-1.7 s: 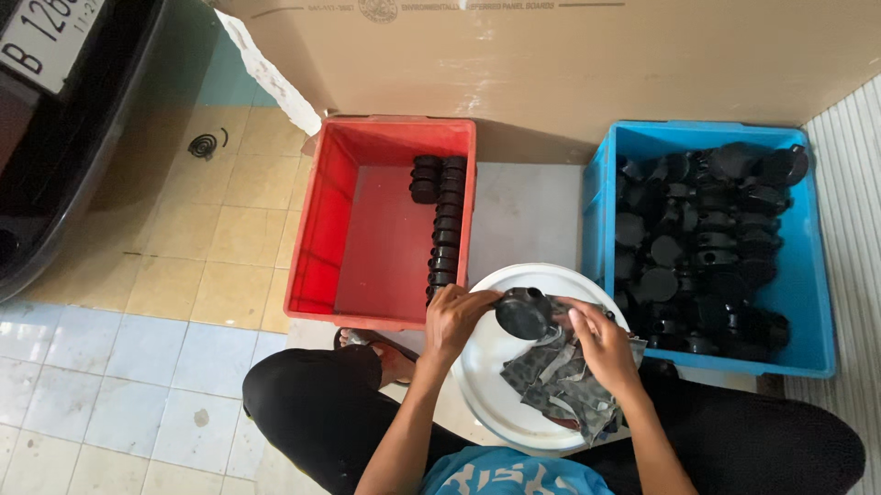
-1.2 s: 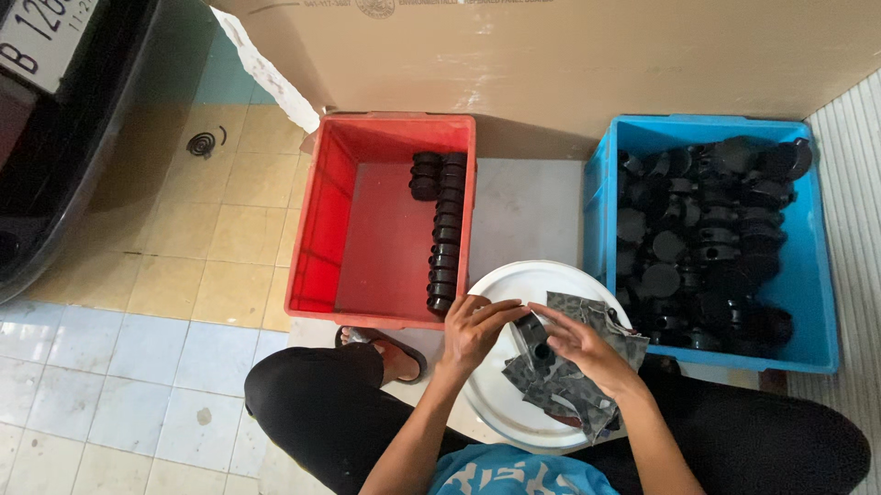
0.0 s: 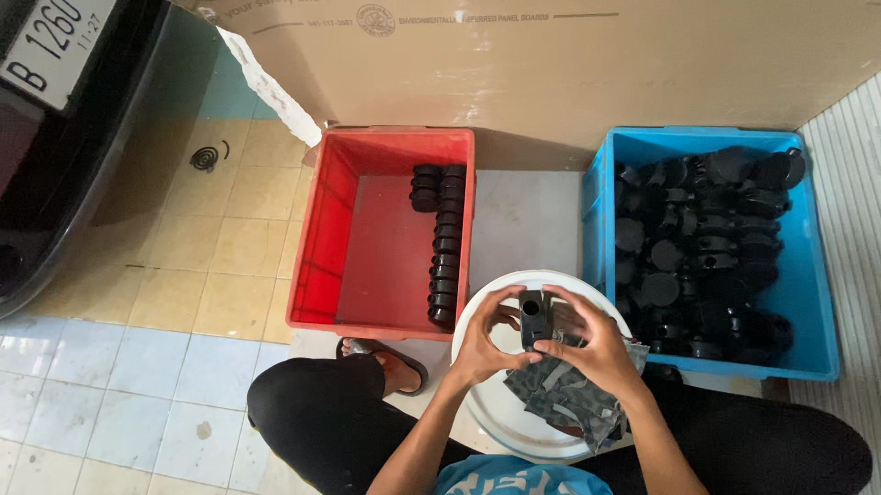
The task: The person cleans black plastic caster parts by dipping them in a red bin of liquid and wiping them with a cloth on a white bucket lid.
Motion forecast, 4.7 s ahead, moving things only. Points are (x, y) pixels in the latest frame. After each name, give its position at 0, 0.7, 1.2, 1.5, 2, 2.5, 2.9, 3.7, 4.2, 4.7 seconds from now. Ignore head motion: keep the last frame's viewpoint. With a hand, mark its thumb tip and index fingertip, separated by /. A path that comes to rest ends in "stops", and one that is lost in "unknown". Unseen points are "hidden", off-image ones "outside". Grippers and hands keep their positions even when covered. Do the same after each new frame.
round black plastic housing with side ports: (537, 319) (510, 314) (532, 316) (534, 310) (534, 313) (540, 326) (544, 329) (572, 284) (564, 253) (561, 255)
round black plastic cap: (524, 319) (510, 312) (532, 312) (531, 306) (517, 311) (478, 289) (479, 291) (494, 300) stops
left hand: (541, 361)/(521, 284) (469, 307)/(520, 298) (490, 307)/(538, 305) (543, 350)/(504, 266) (525, 331)/(487, 262) (443, 278)/(499, 293) (445, 278)/(501, 298) (451, 312)/(528, 298) (487, 317)/(508, 297) (490, 328)/(479, 260)
right hand: (532, 350)/(546, 285) (518, 361)/(547, 286) (519, 358)/(561, 280) (518, 337)/(562, 278) (518, 350)/(561, 278) (545, 372)/(578, 275) (551, 378)/(577, 276) (625, 310)/(589, 228) (615, 248)/(567, 208) (610, 251)/(562, 215)

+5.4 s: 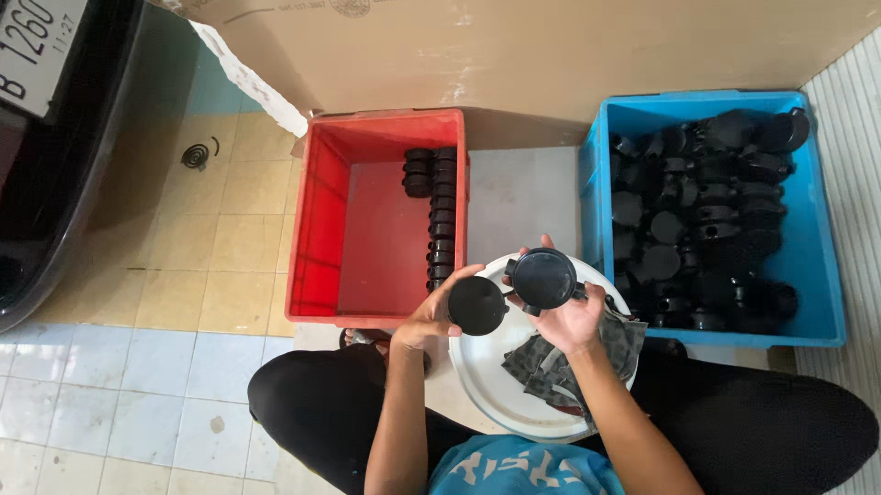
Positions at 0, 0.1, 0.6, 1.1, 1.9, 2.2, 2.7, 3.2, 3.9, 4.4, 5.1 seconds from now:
round black plastic housing with side ports: (544, 279) (543, 278) (492, 325) (503, 345) (490, 349) (503, 330) (515, 320) (545, 270) (543, 260) (544, 256) (549, 264)
round black plastic cap: (476, 305) (473, 300) (438, 280) (472, 280) (512, 282) (558, 280) (583, 291) (591, 292) (584, 285) (582, 280) (552, 264)
left hand: (464, 339)/(482, 267) (458, 328)/(477, 266) (408, 267)/(461, 263) (451, 262)/(497, 280) (501, 249)/(544, 278) (556, 243)/(549, 274) (596, 256)/(613, 275) (503, 231)/(527, 218) (512, 256)/(521, 236) (526, 260)/(504, 206) (535, 298)/(533, 216)
right hand: (592, 285)/(546, 235) (591, 286)/(545, 236) (502, 371)/(500, 291) (507, 377)/(523, 321) (491, 382)/(524, 349) (501, 369)/(545, 331) (502, 355)/(534, 294) (514, 282)/(569, 254) (503, 266)/(553, 252) (510, 273)/(551, 257) (510, 285)/(577, 256)

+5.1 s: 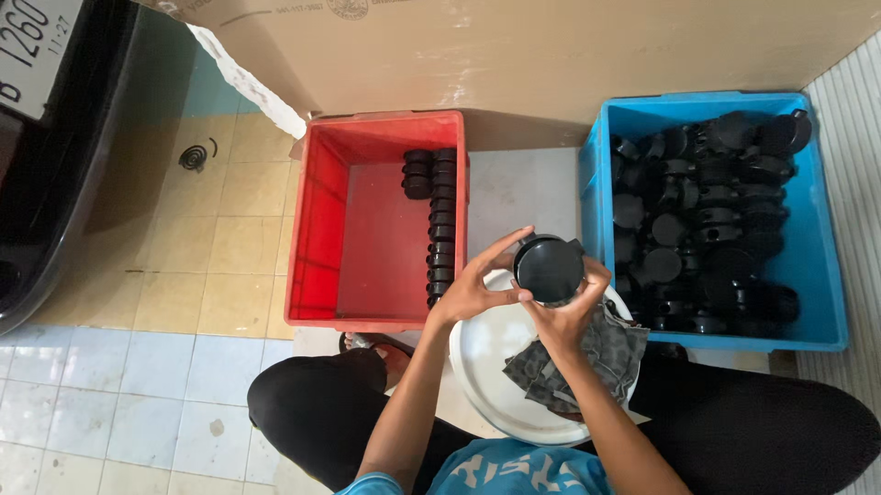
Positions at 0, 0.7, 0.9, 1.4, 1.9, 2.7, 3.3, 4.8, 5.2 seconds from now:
round black plastic housing with side ports: (549, 269) (548, 272) (540, 273) (542, 278) (543, 281) (543, 311) (559, 317) (526, 337) (534, 318)
round black plastic cap: (552, 269) (543, 270) (529, 272) (532, 277) (531, 278) (520, 288) (519, 301) (497, 302) (522, 304)
left hand: (535, 304)/(533, 222) (523, 283)/(531, 229) (545, 305)/(529, 216) (555, 309)/(547, 245) (551, 309)/(543, 248) (517, 327)/(536, 258) (531, 345)/(542, 266) (494, 345)/(515, 272) (509, 346)/(539, 278)
right hand: (510, 291)/(577, 262) (524, 280)/(582, 266) (526, 284)/(570, 267) (549, 289)/(569, 271) (543, 295)/(570, 275) (520, 325)/(559, 293) (533, 319)/(571, 322) (513, 348)/(534, 330) (506, 332)/(562, 313)

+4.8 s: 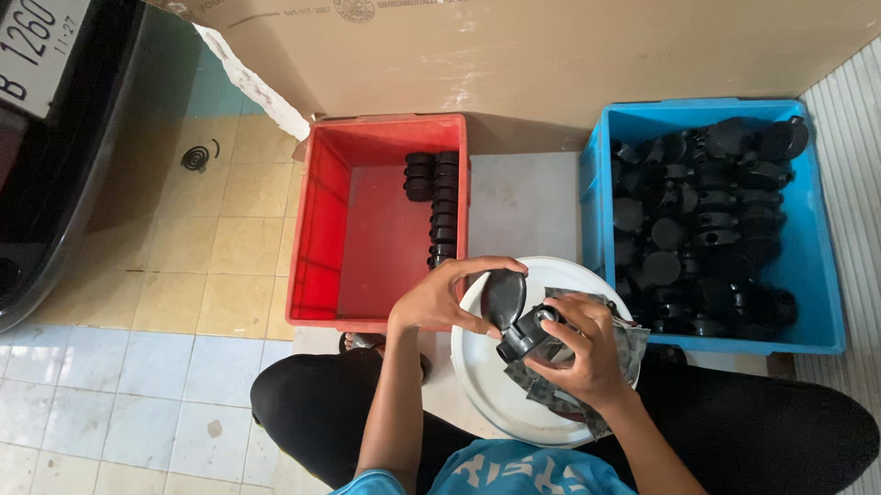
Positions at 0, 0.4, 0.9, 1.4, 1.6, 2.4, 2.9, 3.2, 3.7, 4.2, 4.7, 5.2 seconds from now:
round black plastic housing with side ports: (531, 334) (540, 315) (532, 279) (525, 305) (517, 305) (519, 304) (517, 301) (517, 297) (518, 296) (519, 295) (528, 295) (530, 294)
round black plastic cap: (504, 298) (528, 301) (531, 277) (523, 304) (517, 303) (519, 301) (517, 298) (517, 294) (517, 293) (519, 292) (528, 294) (529, 293)
gray camouflage cloth: (578, 363) (578, 363) (578, 363) (578, 363) (571, 356) (565, 341) (563, 336) (564, 336) (561, 334) (563, 332) (581, 347) (581, 351)
left hand: (500, 341)/(522, 269) (516, 342)/(545, 275) (526, 318)/(532, 235) (531, 335)/(516, 277) (522, 335)/(505, 276) (520, 340)/(501, 277) (523, 328)/(508, 279) (517, 331)/(504, 277) (513, 324)/(505, 282) (510, 326)/(506, 282) (517, 324)/(506, 280) (504, 335)/(506, 280)
right hand: (518, 346)/(540, 327) (512, 329)/(568, 309) (530, 307)/(574, 264) (556, 325)/(569, 302) (555, 328)/(562, 310) (560, 324)/(538, 315) (533, 317)/(521, 292) (529, 327)/(509, 303) (519, 326)/(506, 302) (516, 326)/(504, 303) (547, 342)/(528, 312) (538, 353)/(522, 323)

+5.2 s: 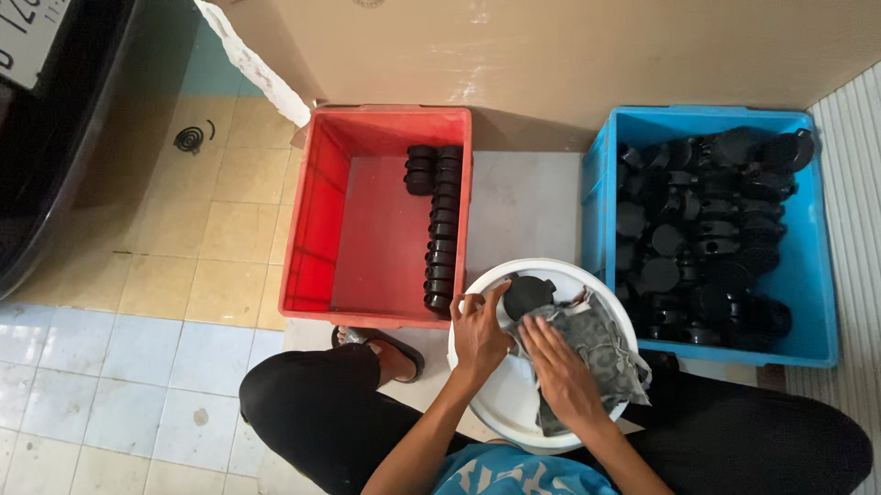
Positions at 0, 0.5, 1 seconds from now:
gray camouflage cloth: (582, 362) (562, 335) (558, 335)
left hand: (500, 338)/(505, 283) (523, 328)/(507, 286) (518, 328)/(507, 286)
right hand: (534, 358)/(519, 328) (541, 310)/(526, 282) (536, 309)/(521, 283)

